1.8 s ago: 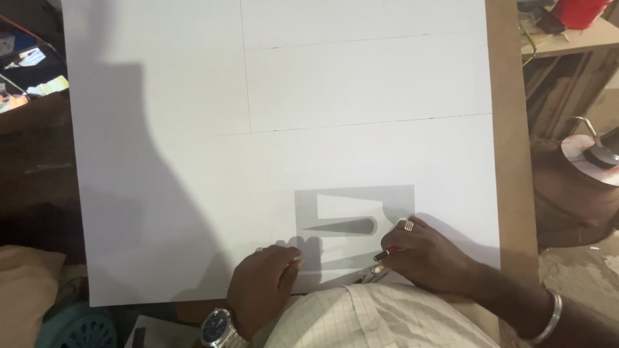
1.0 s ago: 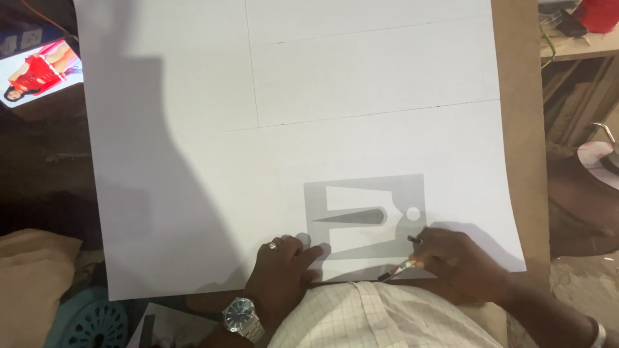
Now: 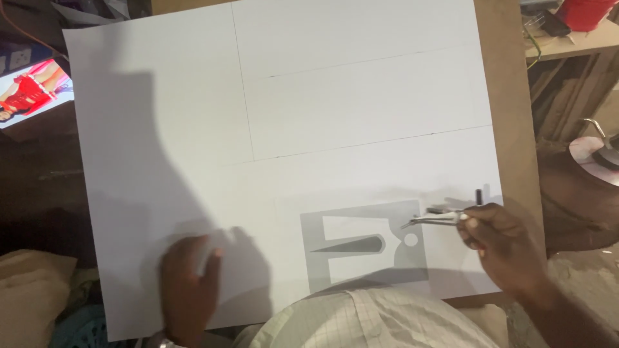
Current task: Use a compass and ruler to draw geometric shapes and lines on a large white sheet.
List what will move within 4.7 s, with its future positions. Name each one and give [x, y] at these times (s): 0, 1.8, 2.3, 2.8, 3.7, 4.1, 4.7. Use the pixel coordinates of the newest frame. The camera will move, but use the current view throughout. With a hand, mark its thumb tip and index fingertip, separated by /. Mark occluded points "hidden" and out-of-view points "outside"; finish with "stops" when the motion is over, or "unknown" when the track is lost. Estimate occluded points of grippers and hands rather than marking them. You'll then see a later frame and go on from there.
metal drawing compass with pencil: [443, 217] [240, 159] [256, 183] [279, 247] [434, 134] [450, 61] [451, 53]
left hand: [221, 251]/[210, 241] [250, 167]/[254, 178] [269, 189]/[274, 187] [288, 254]/[293, 257] [423, 146]/[419, 144] [444, 62]/[443, 62] [436, 52]/[451, 44]

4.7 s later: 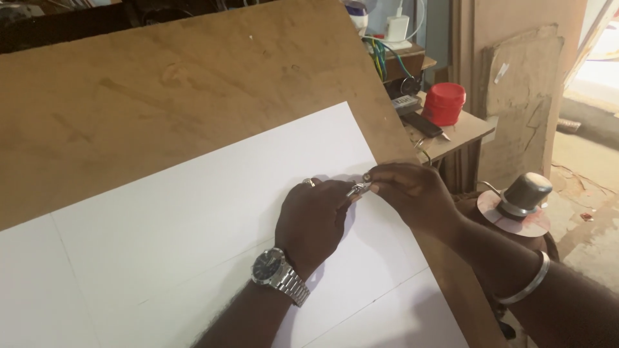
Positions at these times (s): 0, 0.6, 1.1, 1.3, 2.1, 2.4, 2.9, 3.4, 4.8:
metal drawing compass with pencil: [359, 189] [357, 185] [359, 183] [359, 183] [364, 181] [364, 182] [364, 186] [365, 198] [360, 202]
left hand: [344, 199]/[357, 188] [347, 195]/[352, 190] [348, 195]/[352, 192] [349, 195]/[352, 189] [351, 194]/[352, 194] [351, 194]/[353, 193] [353, 197]/[353, 198] [358, 220]/[358, 212] outside/[301, 345]
right hand: [373, 188]/[371, 179] [376, 186]/[371, 177] [375, 187]/[371, 175] [375, 186]/[370, 176] [376, 185]/[373, 179] [378, 184]/[374, 176] [382, 187]/[379, 174] [359, 227]/[368, 205] [399, 187]/[386, 184]

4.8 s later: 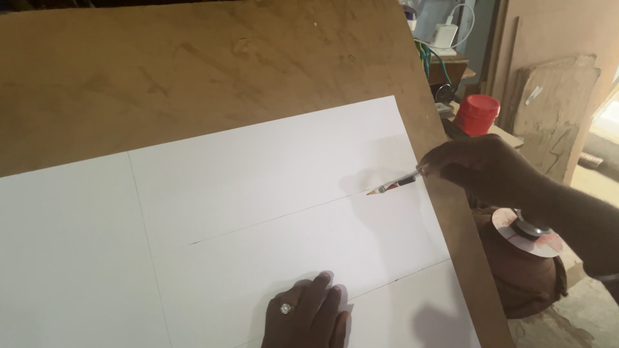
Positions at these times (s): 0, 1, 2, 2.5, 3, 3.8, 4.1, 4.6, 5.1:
metal drawing compass with pencil: [399, 181] [397, 176] [395, 182] [395, 183] [395, 181] [386, 177] [383, 175] [386, 168] [401, 169]
left hand: [341, 314]/[335, 292] [384, 162]/[394, 161] [385, 167]/[390, 174] [386, 166]/[392, 173] [383, 165]/[392, 172] [381, 137]/[387, 134] [339, 159]/[346, 156] [345, 162]/[349, 160] [348, 165]/[348, 164]
right hand: [439, 171]/[427, 167] [429, 161]/[422, 160] [429, 183]/[426, 174] [427, 181]/[426, 174] [426, 179]/[427, 172] [421, 174]/[415, 168] [417, 169]/[411, 161] [421, 168]/[415, 160] [418, 192]/[422, 182]

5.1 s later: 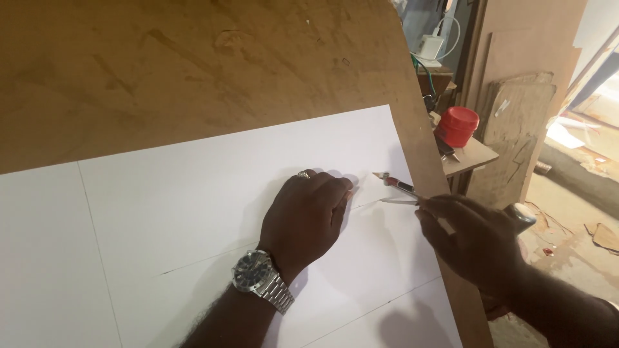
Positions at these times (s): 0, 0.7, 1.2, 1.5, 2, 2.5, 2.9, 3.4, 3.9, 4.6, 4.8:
metal drawing compass with pencil: [401, 192] [407, 196] [392, 206] [398, 201] [395, 208] [392, 213] [391, 213] [401, 215] [403, 202] [397, 194] [398, 197]
left hand: [347, 192]/[347, 190] [385, 209]/[391, 211] [373, 198]/[379, 201] [375, 192]/[382, 198] [377, 201]/[377, 204] [379, 205]/[378, 210] [369, 211]/[377, 210] [371, 199]/[379, 209] [381, 202]/[375, 205] stops
right hand: [420, 218]/[424, 207] [400, 233]/[409, 215] [400, 228]/[398, 218] [383, 228]/[388, 231] [368, 221]/[369, 227] [364, 225]/[368, 234] [362, 228]/[377, 243] [386, 242]/[399, 240] [410, 223]/[419, 221] [403, 187]/[396, 177] [399, 181]/[389, 173]

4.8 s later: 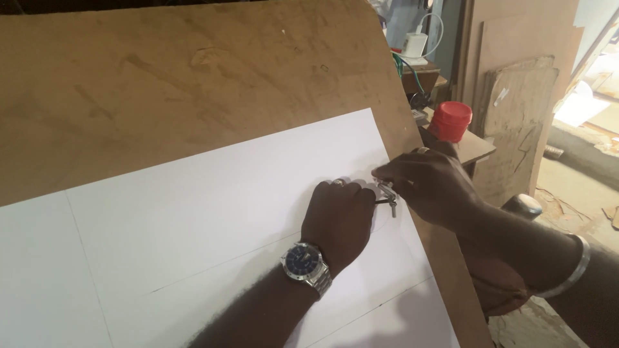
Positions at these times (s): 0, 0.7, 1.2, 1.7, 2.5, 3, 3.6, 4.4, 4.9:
metal drawing compass with pencil: [388, 195] [393, 203] [387, 210] [387, 220] [371, 203] [386, 183] [397, 190] [398, 204] [394, 195]
left hand: [370, 205]/[367, 208] [371, 207]/[373, 202] [369, 206]/[365, 211] [364, 205]/[364, 209] [342, 192]/[341, 188] [314, 224]/[308, 214] [321, 238]/[310, 230] [380, 210]/[384, 203] [379, 208]/[377, 196]
right hand: [389, 180]/[378, 172] [403, 206]/[398, 193] [385, 240]/[394, 226] [398, 213]/[381, 203] [388, 192]/[390, 177] [407, 187]/[420, 188] [404, 198]/[421, 202] [412, 208]/[408, 197] [385, 192]/[382, 173]

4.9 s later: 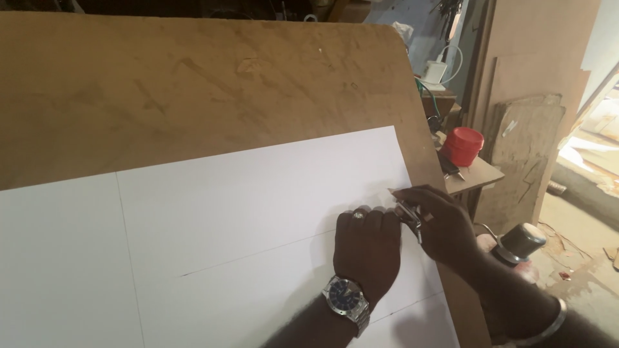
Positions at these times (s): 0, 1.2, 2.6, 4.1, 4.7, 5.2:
metal drawing compass with pencil: [409, 216] [415, 212] [443, 317] outside outside outside
left hand: [395, 226]/[393, 215] [396, 229]/[391, 213] [394, 323]/[395, 313] outside outside outside
right hand: [400, 212]/[397, 194] [407, 213]/[411, 197] [417, 299]/[424, 296] outside outside outside

